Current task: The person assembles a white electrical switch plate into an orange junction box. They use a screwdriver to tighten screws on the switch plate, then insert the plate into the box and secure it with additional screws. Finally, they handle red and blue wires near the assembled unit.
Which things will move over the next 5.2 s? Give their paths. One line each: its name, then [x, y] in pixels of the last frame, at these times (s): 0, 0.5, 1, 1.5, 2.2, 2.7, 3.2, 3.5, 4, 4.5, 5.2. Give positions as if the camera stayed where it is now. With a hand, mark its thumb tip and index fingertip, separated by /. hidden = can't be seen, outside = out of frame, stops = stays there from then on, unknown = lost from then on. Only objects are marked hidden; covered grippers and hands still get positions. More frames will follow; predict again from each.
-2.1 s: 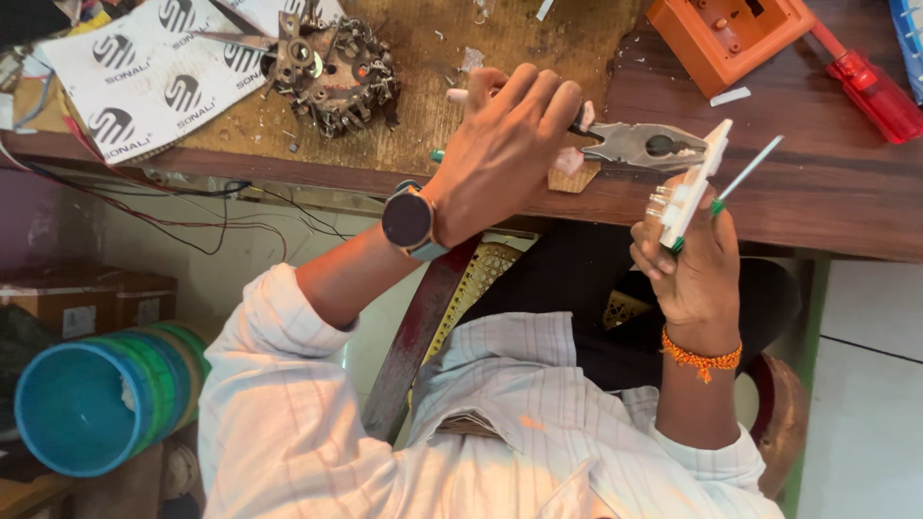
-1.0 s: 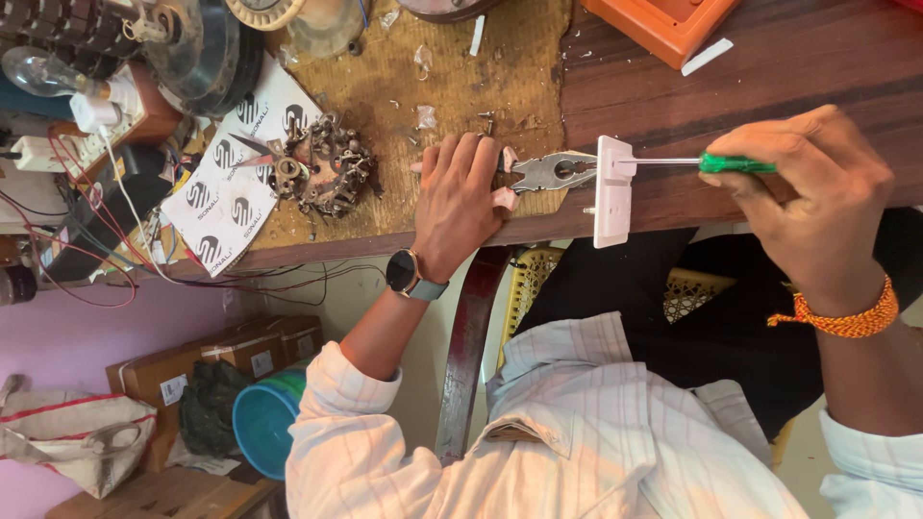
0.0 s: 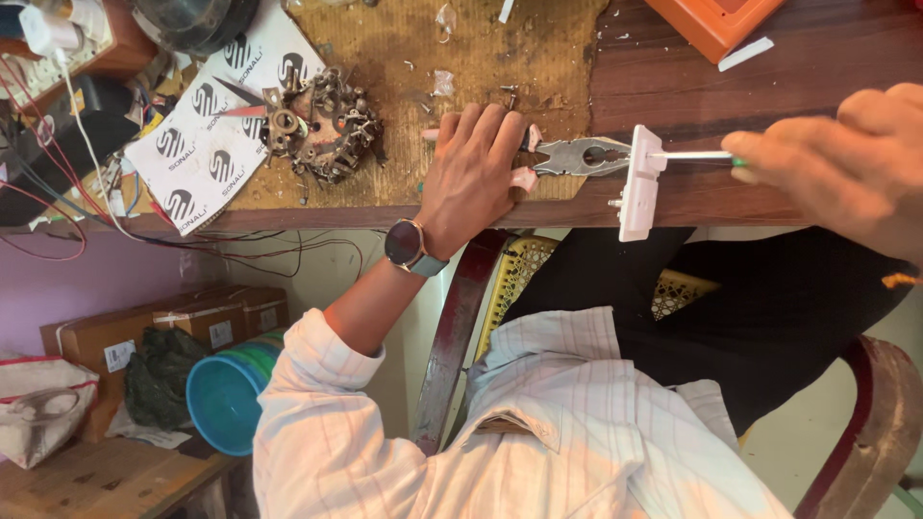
metal pliers with pink handles: [542, 156] [545, 161] [542, 162] [539, 160] [413, 125] [339, 126] [281, 126] [252, 126] stops
white switch plate: [640, 183] [644, 187] [639, 196] [670, 174] [658, 152] [658, 152] [658, 152] [661, 149] [866, 79] [915, 72] [920, 86]
green-handled screwdriver: [738, 159] [742, 151] [725, 159] [759, 135] [717, 166] [722, 163] [718, 175] [704, 169] [913, 140] outside outside
orange junction box: [718, 19] [718, 19] [718, 19] [718, 19] [718, 19] [718, 19] [718, 19] [718, 19] [675, 47] [691, 125] [730, 136]
left hand: [526, 171]/[517, 135] [523, 173]/[519, 138] [522, 173]/[518, 138] [519, 167]/[515, 140] [415, 151]/[393, 124] [358, 131]/[332, 121] [285, 69]/[243, 64] [574, 41]/outside [628, 111]/[615, 45] [607, 163]/[685, 122] [628, 174]/[718, 132]
right hand: [736, 175]/[729, 141] [762, 155]/[718, 136] [749, 177]/[735, 153] [735, 140]/[733, 136] [656, 222]/[704, 134] [676, 219]/[705, 145] [670, 220]/[693, 126] [676, 218]/[684, 131] [837, 157]/[861, 96] outside outside

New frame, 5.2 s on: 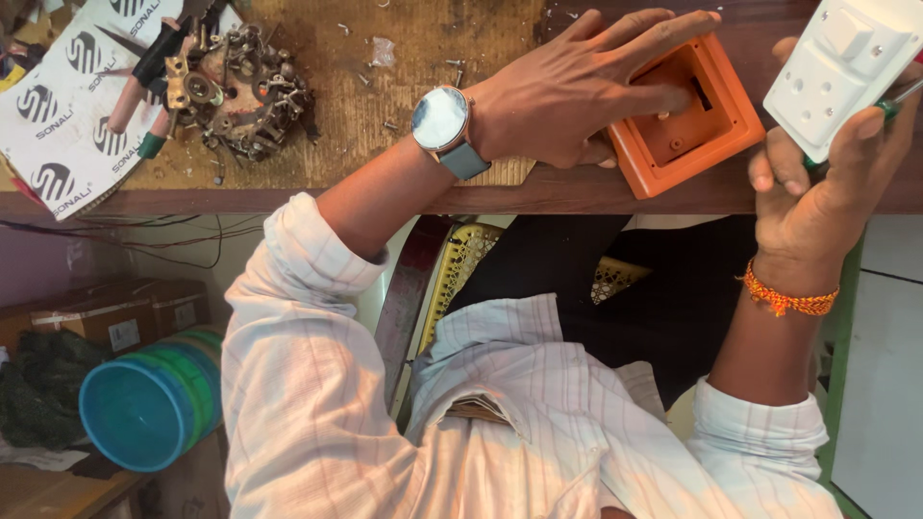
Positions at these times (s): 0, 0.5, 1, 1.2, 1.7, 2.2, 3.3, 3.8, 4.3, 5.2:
white switch plate: [842, 72] [849, 54] [793, 97] [800, 84] [797, 80] [679, 126] [652, 130] [657, 118] [668, 105] [656, 95]
green-handled screwdriver: [886, 110] [821, 153] [806, 164] [811, 153] [849, 124] [751, 152] [712, 140] [725, 127] [736, 116] [739, 95]
orange junction box: [681, 112] [620, 9] [500, 31] [532, 39] [631, 140] [607, 141] [633, 144] [645, 144] [653, 131] [649, 114]
left hand: [584, 148]/[672, 107] [575, 107]/outside [382, 67]/outside [455, 110]/[537, 43] [592, 227]/[641, 107] [591, 215]/[591, 91] [584, 209]/[572, 108] [576, 204]/[577, 88] [609, 183]/[608, 105] [569, 122]/[546, 68]
right hand: [878, 133]/[870, 51] outside/[862, 59] [864, 95]/[800, 83] [874, 104]/[801, 90] [802, 136]/[828, 73] [666, 185]/[754, 87] [642, 201]/[685, 116] [643, 199]/[696, 72] [660, 190]/[706, 62] [664, 179]/[751, 45]

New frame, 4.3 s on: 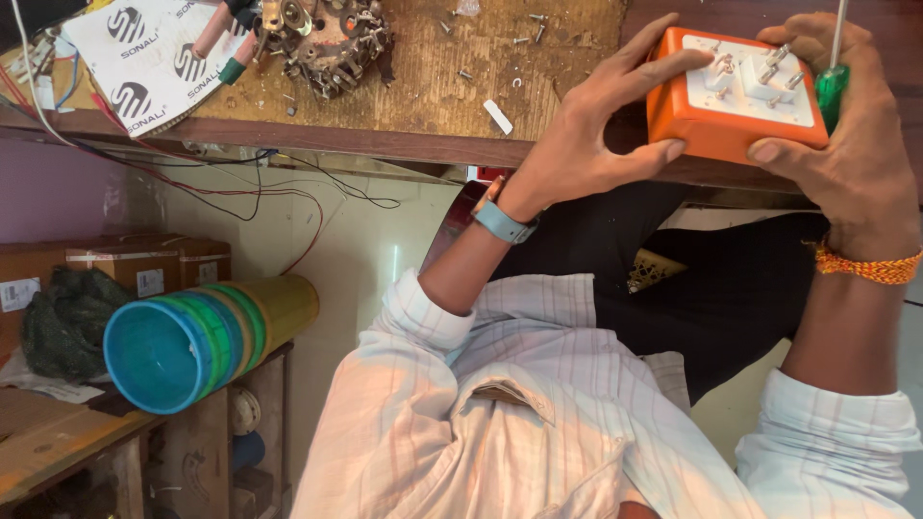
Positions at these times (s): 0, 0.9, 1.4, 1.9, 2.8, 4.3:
white switch plate: [747, 81] [734, 72] [785, 66] [764, 67] [715, 79] [711, 100]
green-handled screwdriver: [832, 84] [832, 69] [867, 91] [802, 97] [777, 105] [806, 97]
orange junction box: [736, 98] [727, 87] [764, 67] [728, 58] [700, 78] [709, 102]
left hand: [678, 153]/[691, 67] [645, 86]/[626, 30] [662, 134]/[663, 92] [674, 135]/[665, 66] [629, 146]/[638, 66] [617, 166]/[677, 63]
right hand: [738, 157]/[801, 30] [736, 155]/[850, 18] [725, 166]/[893, 28] [683, 183]/[815, 31] [685, 179]/[772, 49] [716, 199]/[741, 85]

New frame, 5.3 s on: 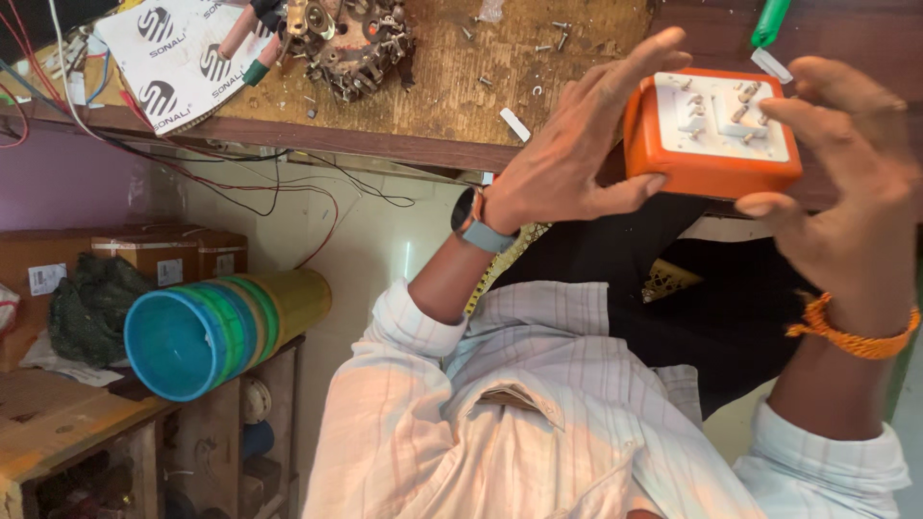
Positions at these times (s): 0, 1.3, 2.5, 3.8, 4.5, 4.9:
white switch plate: [720, 117] [776, 130] [837, 120] [776, 111] [730, 144] [725, 146]
orange junction box: [712, 133] [736, 122] [792, 99] [745, 95] [738, 116] [743, 119]
left hand: [659, 190]/[648, 59] [722, 198]/[736, 183] [738, 180]/[737, 151] [712, 184]/[680, 70] [636, 188]/[702, 124] [643, 170]/[714, 141]
right hand: [730, 191]/[781, 97] [700, 205]/[765, 73] [773, 202]/[859, 34] [682, 188]/[848, 37] [695, 182]/[755, 93] [707, 180]/[757, 102]

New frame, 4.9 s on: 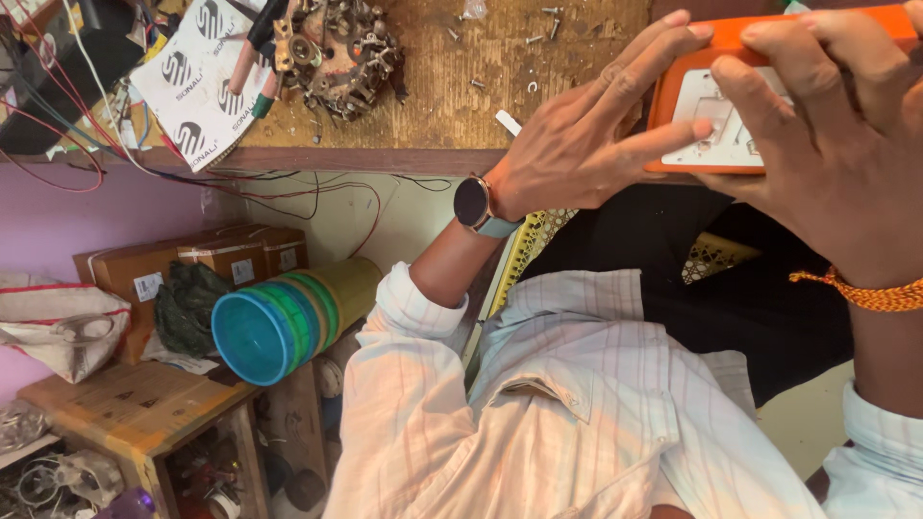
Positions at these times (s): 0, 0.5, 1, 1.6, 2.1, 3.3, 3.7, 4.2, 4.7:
white switch plate: [725, 120] [749, 117] [747, 127] [766, 99] [762, 78] [762, 64] [763, 59] [758, 60] [729, 77]
orange junction box: [743, 87] [760, 82] [769, 86] [772, 69] [763, 64] [762, 63] [764, 61] [758, 61] [730, 76]
left hand: [640, 153]/[697, 125] [649, 145]/[698, 131] [660, 204]/[684, 49] [676, 169]/[647, 30] [681, 132]/[652, 11] [677, 175]/[641, 42] [653, 141]/[657, 36] [677, 159]/[666, 24] [658, 165]/[626, 50]
right hand: [715, 155]/[758, 66] [725, 163]/[788, 89] [719, 162]/[769, 114] [767, 142]/[837, 77] [739, 146]/[810, 70] [811, 120]/[837, 80] [872, 87]/outside [817, 87]/outside outside

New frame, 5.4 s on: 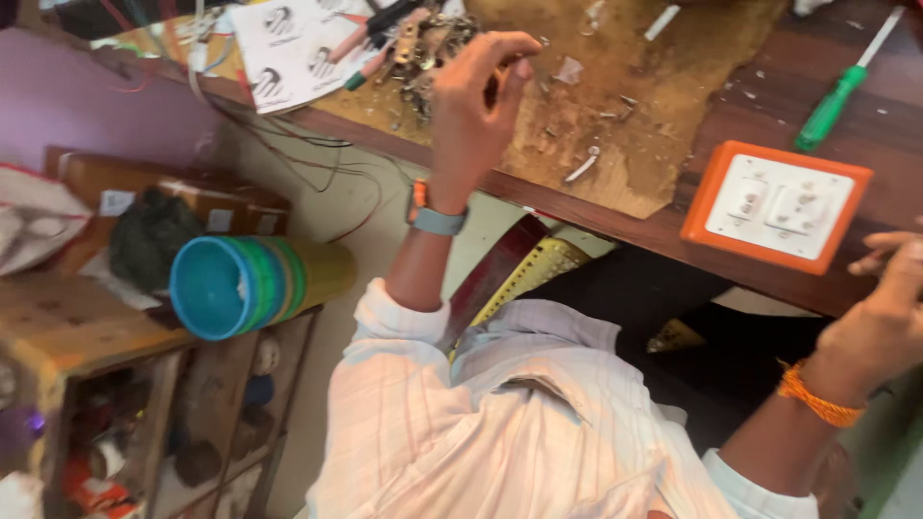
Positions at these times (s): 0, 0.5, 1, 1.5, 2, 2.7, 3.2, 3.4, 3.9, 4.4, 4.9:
green-handled screwdriver: [845, 87] [845, 87] [845, 87] [845, 87] [860, 116] [888, 189] [809, 192] [802, 195] [798, 210] [860, 215] [913, 233]
left hand: [526, 55]/[532, 44] [607, 89]/[608, 73] [621, 122]/[631, 110] [658, 198]/[677, 180] [761, 247]/[794, 194] [762, 231]/[783, 210] [765, 232]/[781, 207] [758, 233]/[773, 209] [759, 233]/[770, 206] [760, 230]/[779, 207] [763, 232]/[749, 213]
right hand: [902, 280]/[887, 260] [908, 273]/[889, 248] [882, 247]/[880, 254] outside/[922, 257] [881, 157]/[861, 136] [858, 215]/outside [803, 219]/[807, 203] [804, 222]/[813, 212] [795, 234]/[783, 213] [835, 228]/[894, 212] [881, 244]/outside

